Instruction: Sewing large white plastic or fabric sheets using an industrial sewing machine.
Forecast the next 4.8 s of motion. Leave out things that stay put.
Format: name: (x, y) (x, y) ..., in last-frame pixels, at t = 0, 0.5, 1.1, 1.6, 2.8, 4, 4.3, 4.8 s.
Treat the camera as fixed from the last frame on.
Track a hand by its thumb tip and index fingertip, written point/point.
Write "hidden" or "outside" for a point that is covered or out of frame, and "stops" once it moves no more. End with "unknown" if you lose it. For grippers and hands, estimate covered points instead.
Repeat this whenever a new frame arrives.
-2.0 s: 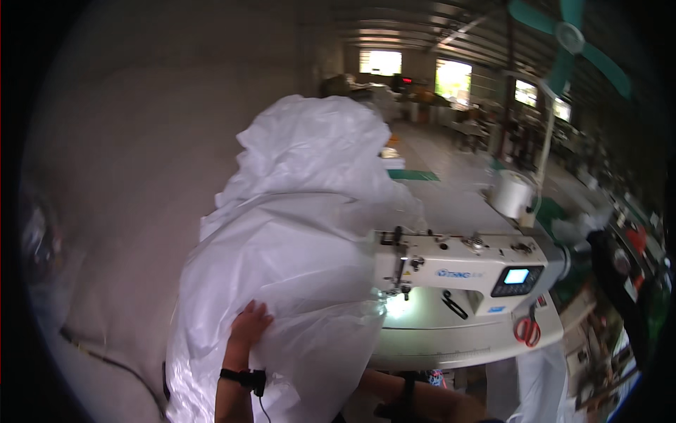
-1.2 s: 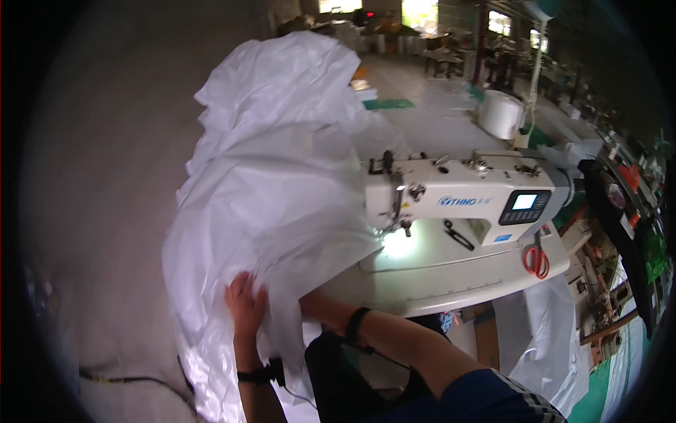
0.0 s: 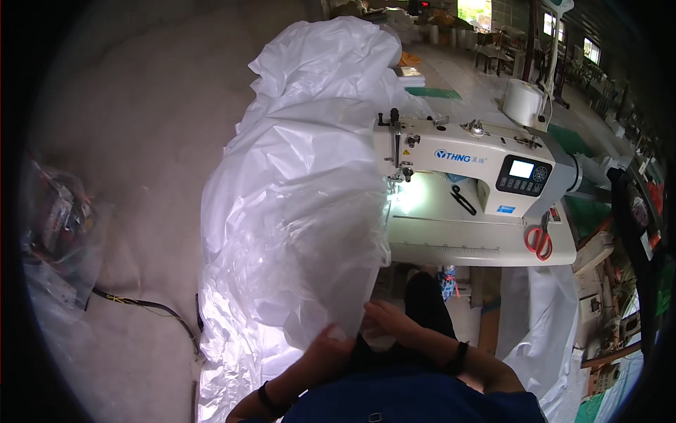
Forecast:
large white plastic sheet: (290, 222) (306, 217) (308, 212) (307, 217) (304, 197) (289, 248) (295, 240) (298, 226)
left hand: (347, 349)/(346, 347) (287, 233)/(278, 218) (322, 241)/(321, 224) (376, 299)/(376, 300) (312, 216)/(306, 206) (360, 356)/(360, 320) (236, 403)/(222, 396) (300, 283)/(293, 271)
right hand: (367, 308)/(362, 312) (380, 333)/(372, 332) (377, 306)/(384, 296) (394, 271)/(398, 266) (391, 228)/(396, 210) (373, 344)/(366, 338) (440, 338)/(432, 329) (384, 313)/(387, 278)

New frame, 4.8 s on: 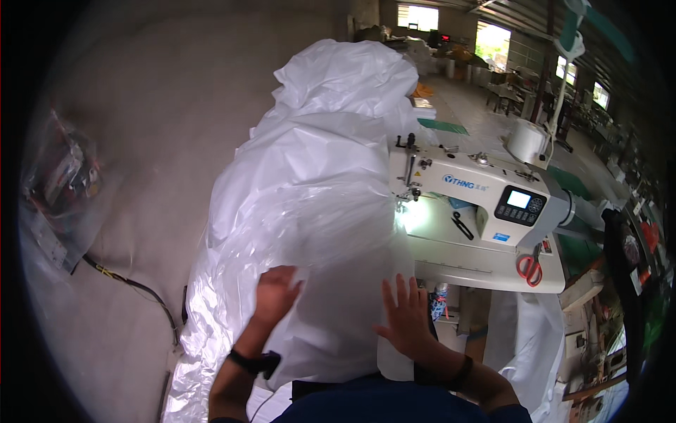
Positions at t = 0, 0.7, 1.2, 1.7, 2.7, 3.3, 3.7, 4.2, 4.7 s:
large white plastic sheet: (306, 227) (312, 211) (315, 192) (309, 206) (319, 240) (333, 256) (364, 275) (387, 284) (388, 283)
left hand: (300, 283)/(295, 271) (309, 261)/(304, 249) (311, 223)/(305, 208) (304, 214)/(301, 200) (415, 370)/(416, 362) (364, 316)/(369, 314) (423, 389)/(428, 372) (442, 407)/(460, 385) (438, 386)/(444, 377)
right hand: (379, 320)/(385, 286) (416, 290)/(406, 288) (339, 255)/(334, 252) (351, 353)/(345, 347) (408, 332)/(402, 321) (424, 370)/(415, 360) (449, 362)/(443, 351) (457, 368)/(454, 352) (459, 369)/(455, 352)

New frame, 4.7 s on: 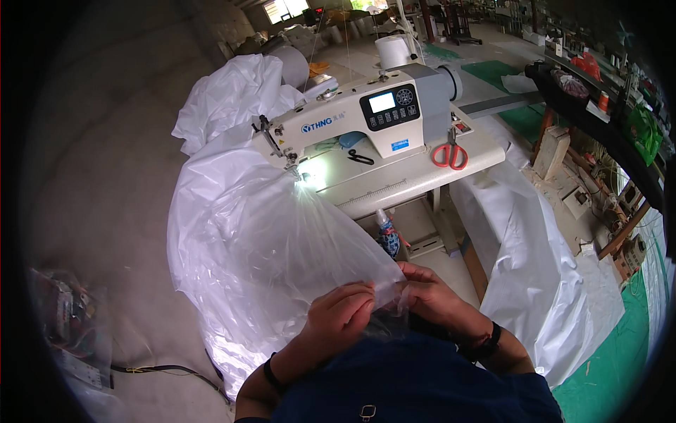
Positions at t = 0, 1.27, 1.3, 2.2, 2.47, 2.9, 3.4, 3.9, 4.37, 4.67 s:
large white plastic sheet: (264, 238) (244, 246) (244, 247) (252, 248) (243, 247) (244, 251) (237, 253) (233, 244) (235, 231) (233, 220)
left hand: (378, 314)/(377, 301) (276, 338)/(276, 331) (273, 343)/(273, 337) (262, 318)/(252, 318) (311, 343)/(300, 317) (311, 356)/(308, 350) (352, 345)/(340, 314) (236, 363)/(230, 348) (240, 326)/(234, 311) (231, 297)/(228, 290)
right hand: (399, 287)/(386, 272) (402, 294)/(396, 279) (400, 298)/(393, 283) (410, 300)/(402, 279) (408, 302)/(397, 279) (410, 293)/(399, 276) (406, 288)/(395, 270) (358, 323)/(349, 317) (344, 307)/(336, 300) (336, 288)/(329, 278)

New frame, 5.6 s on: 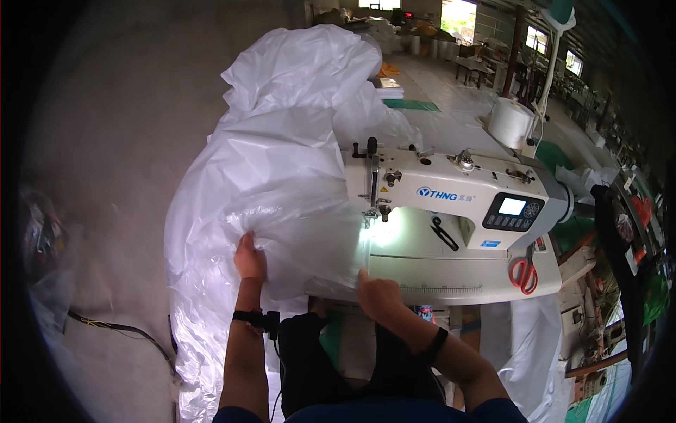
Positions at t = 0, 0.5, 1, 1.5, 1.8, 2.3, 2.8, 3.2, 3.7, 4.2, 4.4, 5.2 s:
large white plastic sheet: (264, 217) (255, 206) (255, 200) (260, 201) (258, 199) (257, 197) (259, 197) (258, 198) (257, 200) (256, 202) (254, 202) (263, 230)
left hand: (253, 248)/(252, 232) (264, 223)/(267, 210) (246, 224)/(251, 217) (351, 250)/(357, 243) (355, 232)/(351, 229) (359, 239)/(358, 238) (362, 240)/(364, 231) (358, 233)/(357, 231) (357, 234)/(354, 232) (356, 229)/(351, 224) (356, 228)/(350, 222) (362, 330)/(350, 325)
right hand: (364, 288)/(364, 272) (369, 257)/(372, 239) (375, 248)/(370, 241) (369, 256)/(367, 246) (365, 233)/(370, 234) (370, 240)/(368, 233) (368, 236)/(370, 237) (368, 233)/(372, 234) (367, 232)/(377, 241) (371, 230)/(376, 238) (372, 228)/(375, 234) (311, 356)/(304, 341)

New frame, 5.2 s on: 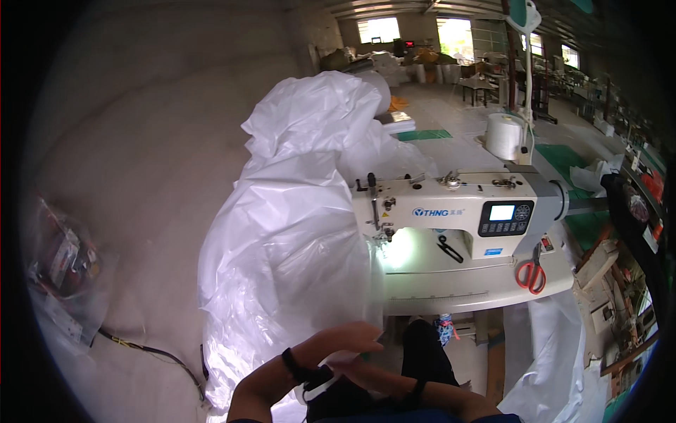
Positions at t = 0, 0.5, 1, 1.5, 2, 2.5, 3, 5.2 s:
large white plastic sheet: (287, 259) (300, 277) (280, 309) (277, 304) (276, 311) (276, 319) (274, 314) (284, 314)
left hand: (378, 342)/(368, 339) (307, 264)/(296, 253) (228, 288)/(219, 284) (367, 274)/(374, 267) (360, 340)/(362, 331) (372, 368)/(367, 367) (370, 293)/(378, 282) (368, 390)/(359, 384)
right hand: (332, 368)/(327, 356) (413, 373)/(408, 373) (362, 357)/(357, 355) (372, 313)/(375, 316) (378, 332)/(383, 318) (373, 335)/(372, 332) (382, 333)/(389, 309) (363, 387)/(358, 384)

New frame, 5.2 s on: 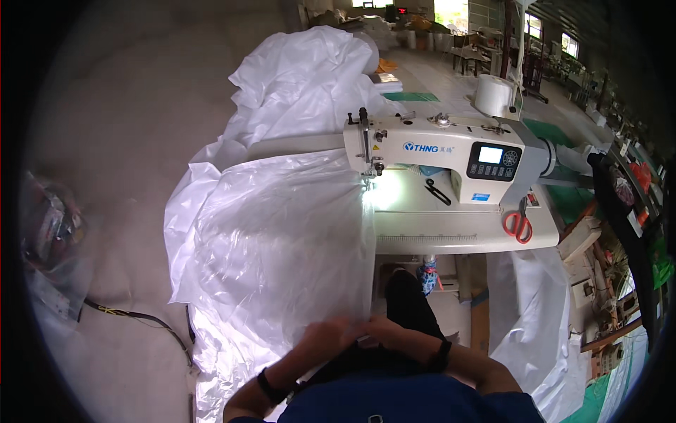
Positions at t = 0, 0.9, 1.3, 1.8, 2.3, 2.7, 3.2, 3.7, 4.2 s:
large white plastic sheet: (272, 252) (271, 275) (271, 258) (280, 252) (277, 254) (276, 250) (276, 238) (278, 220) (278, 226)
left hand: (359, 333)/(349, 327) (350, 324)/(347, 321) (327, 282)/(321, 279) (355, 287)/(353, 303) (372, 294)/(368, 288) (377, 296)/(374, 293) (290, 240)/(283, 225) (289, 207)/(278, 196) (294, 237)/(283, 223)
right hand: (353, 331)/(347, 329) (374, 292)/(367, 286) (375, 300)/(368, 301) (377, 274)/(376, 278) (379, 271)/(377, 276) (378, 251)/(382, 246) (365, 247)/(369, 234) (370, 217)/(375, 207) (365, 302)/(364, 303)

